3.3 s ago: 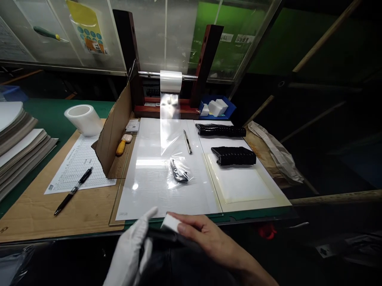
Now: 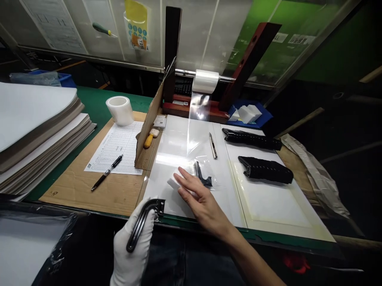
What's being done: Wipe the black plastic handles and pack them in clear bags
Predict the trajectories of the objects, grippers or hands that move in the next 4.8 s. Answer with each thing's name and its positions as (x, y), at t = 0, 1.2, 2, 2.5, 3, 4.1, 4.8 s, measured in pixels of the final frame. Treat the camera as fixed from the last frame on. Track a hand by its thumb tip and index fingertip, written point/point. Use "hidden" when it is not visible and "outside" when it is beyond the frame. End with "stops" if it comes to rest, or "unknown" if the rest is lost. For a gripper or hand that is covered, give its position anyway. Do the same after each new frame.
white sponge block: (174, 183) (163, 157) stops
black plastic handle: (142, 219) outside (313, 241) (249, 230) (210, 162) (202, 163) (202, 162)
cream utility knife: (213, 146) (213, 146) (213, 146) (213, 146) (213, 146) (214, 136) (193, 131)
clear plastic film strip: (199, 143) (199, 143) (199, 143) (199, 143) (200, 146) (197, 149) (193, 158)
left hand: (155, 213)/(151, 198) outside unknown
right hand: (178, 190)/(173, 175) (286, 236)/(286, 235) unknown

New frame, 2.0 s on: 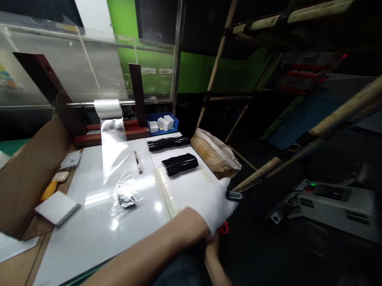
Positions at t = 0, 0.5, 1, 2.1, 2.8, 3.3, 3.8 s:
black plastic handle: (175, 215) (137, 237) (122, 185) (120, 188) stops
cream utility knife: (138, 162) (138, 162) (138, 162) (135, 155) (111, 158) (129, 151) (125, 154)
clear plastic film strip: (118, 169) (118, 169) (119, 171) (120, 175) (128, 183) (130, 185) (124, 186)

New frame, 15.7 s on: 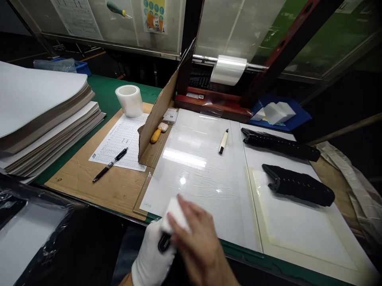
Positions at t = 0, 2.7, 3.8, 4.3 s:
white sponge block: (175, 216) (174, 147) stops
black plastic handle: (164, 241) (187, 186) (214, 185) (214, 185)
left hand: (183, 225)/(183, 211) (200, 179)/(196, 171) (204, 194)/(213, 185) (204, 165)/(200, 173)
right hand: (185, 234)/(175, 212) (255, 214)/(254, 206) (212, 238)/(209, 244) (227, 175)/(227, 167)

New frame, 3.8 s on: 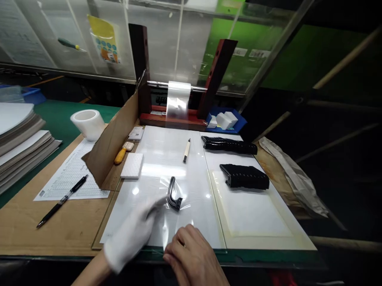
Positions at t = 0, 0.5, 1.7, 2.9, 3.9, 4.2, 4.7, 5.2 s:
white sponge block: (133, 166) (133, 166) (133, 166) (182, 229) (161, 264) (172, 238) (155, 249) (178, 233)
black plastic handle: hidden hidden (165, 252) hidden (156, 276) (156, 271) (153, 279) hidden
left hand: (161, 207)/(171, 195) (165, 177)/(163, 186) (146, 250)/(159, 278) unknown
right hand: (170, 249)/(167, 257) (185, 182)/(185, 175) (190, 240)/(184, 250) (177, 258)/(166, 244) (174, 260)/(165, 250) (175, 257)/(166, 245) (168, 259)/(158, 242) (179, 253)/(170, 234)

